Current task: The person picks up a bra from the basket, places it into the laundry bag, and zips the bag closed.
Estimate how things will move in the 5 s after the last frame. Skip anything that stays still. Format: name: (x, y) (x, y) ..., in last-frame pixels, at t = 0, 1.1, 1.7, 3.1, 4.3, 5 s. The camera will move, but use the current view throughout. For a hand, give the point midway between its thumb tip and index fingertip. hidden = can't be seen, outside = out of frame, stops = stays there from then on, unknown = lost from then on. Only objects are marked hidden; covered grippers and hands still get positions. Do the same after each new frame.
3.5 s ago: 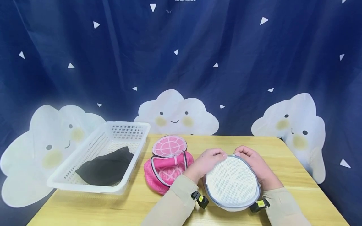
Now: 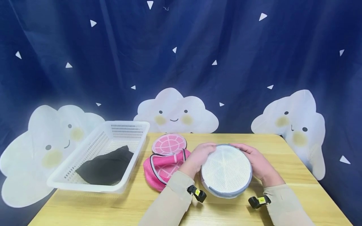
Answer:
white mesh laundry bag: (226, 171) (226, 170) (222, 161) (228, 167) (226, 177) (224, 169)
left hand: (218, 147) (215, 144) (206, 138) (216, 143) (221, 152) (213, 144)
right hand: (233, 148) (237, 149) (241, 147) (242, 145) (233, 150) (237, 148)

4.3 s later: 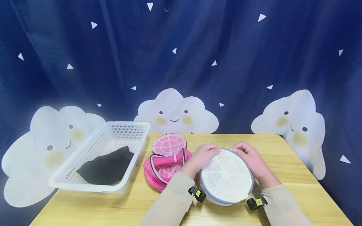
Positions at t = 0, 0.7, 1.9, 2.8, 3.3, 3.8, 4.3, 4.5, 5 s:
white mesh laundry bag: (226, 177) (224, 169) (225, 171) (223, 175) (221, 171) (218, 164) (216, 159) (216, 158) (218, 155)
left hand: (221, 152) (213, 144) (217, 147) (219, 150) (214, 146) (208, 140) (204, 137) stops
right hand: (233, 150) (237, 148) (239, 147) (234, 148) (236, 148) (238, 147) (238, 146) (238, 147) (235, 143)

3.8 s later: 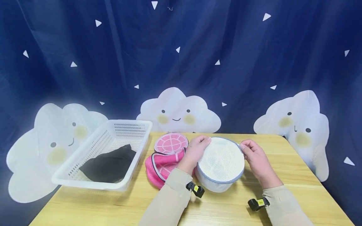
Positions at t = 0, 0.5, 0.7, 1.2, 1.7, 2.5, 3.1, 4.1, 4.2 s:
white mesh laundry bag: (220, 164) (219, 159) (219, 158) (221, 154) (226, 155) stops
left hand: (210, 139) (206, 136) (205, 135) (205, 135) (209, 138) (211, 143) (208, 143) (138, 118) (130, 122)
right hand: (240, 147) (241, 146) (240, 147) (238, 143) (242, 142) (244, 144) (251, 142) (204, 148) (198, 149)

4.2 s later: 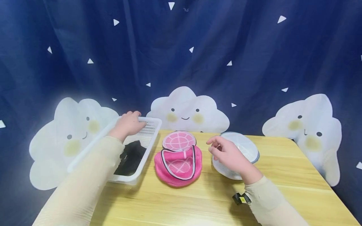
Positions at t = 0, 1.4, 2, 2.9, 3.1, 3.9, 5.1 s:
black bra: (130, 159) (127, 159) (128, 157) (142, 127) (148, 123) (184, 146) (188, 161)
left hand: (142, 119) (125, 160) (125, 155) (139, 122) (142, 120) (179, 140) (185, 158)
right hand: (208, 147) (194, 156) (196, 160) (199, 153) (198, 154) (199, 154) (199, 150)

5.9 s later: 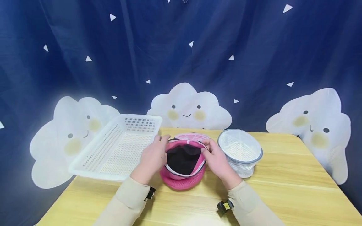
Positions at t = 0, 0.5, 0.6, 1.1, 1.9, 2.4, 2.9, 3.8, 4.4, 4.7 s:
pink mesh laundry bag: (183, 165) (184, 162) (184, 164) (185, 165) (188, 168) (188, 169) (189, 169) (189, 168) (189, 171) (189, 173)
black bra: (183, 159) (184, 152) (184, 155) (188, 160) (191, 163) (191, 165) (191, 167) (189, 169) hidden hidden
left hand: (165, 143) (158, 140) (161, 141) (175, 144) (182, 149) (183, 150) (179, 143) (179, 138) (183, 142) (185, 146)
right hand: (200, 146) (205, 144) (204, 145) (199, 146) (201, 146) (199, 148) (202, 143) (208, 142) (204, 145) (202, 146)

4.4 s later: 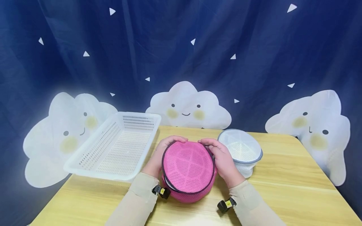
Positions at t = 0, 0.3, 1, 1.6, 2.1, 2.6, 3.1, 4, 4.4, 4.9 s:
pink mesh laundry bag: (189, 171) (189, 173) (192, 183) (192, 182) (190, 168) (189, 162) (190, 158) (198, 173) (197, 180) (193, 174)
left hand: (183, 142) (185, 146) (194, 158) (193, 153) (180, 140) (175, 137) (172, 135) (191, 148) (196, 148) (188, 145)
right hand: (205, 145) (202, 146) (200, 152) (202, 153) (209, 146) (214, 144) (216, 142) (213, 141) (209, 145) (210, 145)

